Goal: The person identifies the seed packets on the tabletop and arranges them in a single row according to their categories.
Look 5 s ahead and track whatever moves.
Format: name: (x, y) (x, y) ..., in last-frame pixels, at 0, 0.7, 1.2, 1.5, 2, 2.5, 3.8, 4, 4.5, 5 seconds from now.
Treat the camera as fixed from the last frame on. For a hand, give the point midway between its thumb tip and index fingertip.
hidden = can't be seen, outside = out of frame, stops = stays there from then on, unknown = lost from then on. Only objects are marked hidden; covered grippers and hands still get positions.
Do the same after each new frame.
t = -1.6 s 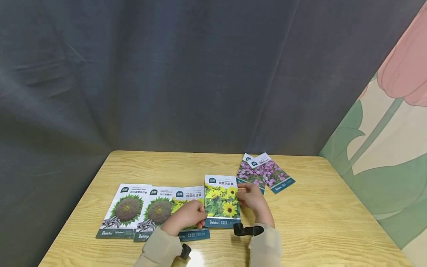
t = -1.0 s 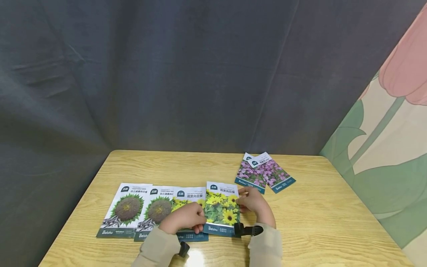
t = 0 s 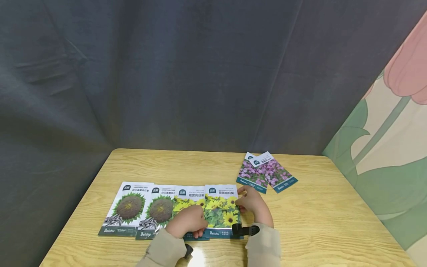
left hand: (209, 229) (209, 228) (211, 225) (222, 207) (233, 183) (241, 176) (246, 180) (246, 180) (251, 180) (248, 177)
right hand: (241, 197) (242, 201) (241, 201) (241, 199) (261, 191) (275, 190) (270, 193) (271, 192) (269, 192) (265, 188)

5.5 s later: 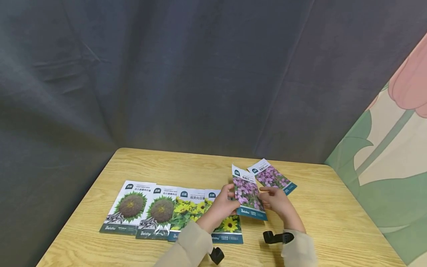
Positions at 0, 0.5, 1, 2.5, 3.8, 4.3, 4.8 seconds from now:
purple flower seed packet: (248, 193) (248, 204) (251, 213) (251, 218) stops
left hand: (241, 194) (242, 206) (243, 221) (243, 224) (256, 201) (260, 187) (256, 178)
right hand: (264, 192) (266, 198) (268, 206) (270, 210) (283, 195) (288, 191) (292, 178)

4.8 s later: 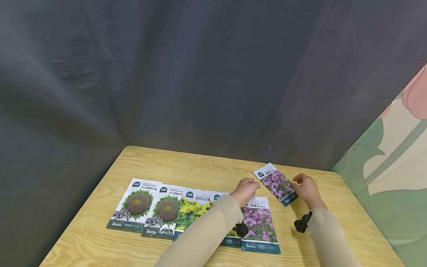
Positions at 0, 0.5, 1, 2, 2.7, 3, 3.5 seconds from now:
purple flower seed packet: (277, 184) (276, 184) (271, 182) (263, 182) (275, 199) (283, 210) (288, 222)
left hand: (262, 182) (262, 186) (262, 187) (258, 186) (265, 199) (272, 207) (278, 223)
right hand: (298, 183) (299, 184) (296, 183) (284, 188) (295, 196) (301, 197) (303, 204)

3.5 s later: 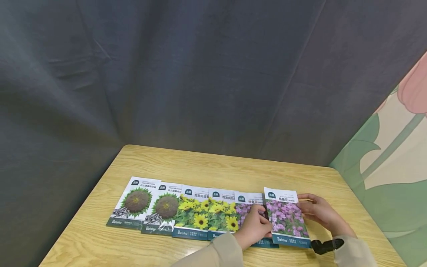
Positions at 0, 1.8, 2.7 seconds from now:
left hand: (275, 218) (278, 229) unknown
right hand: (301, 200) (298, 208) unknown

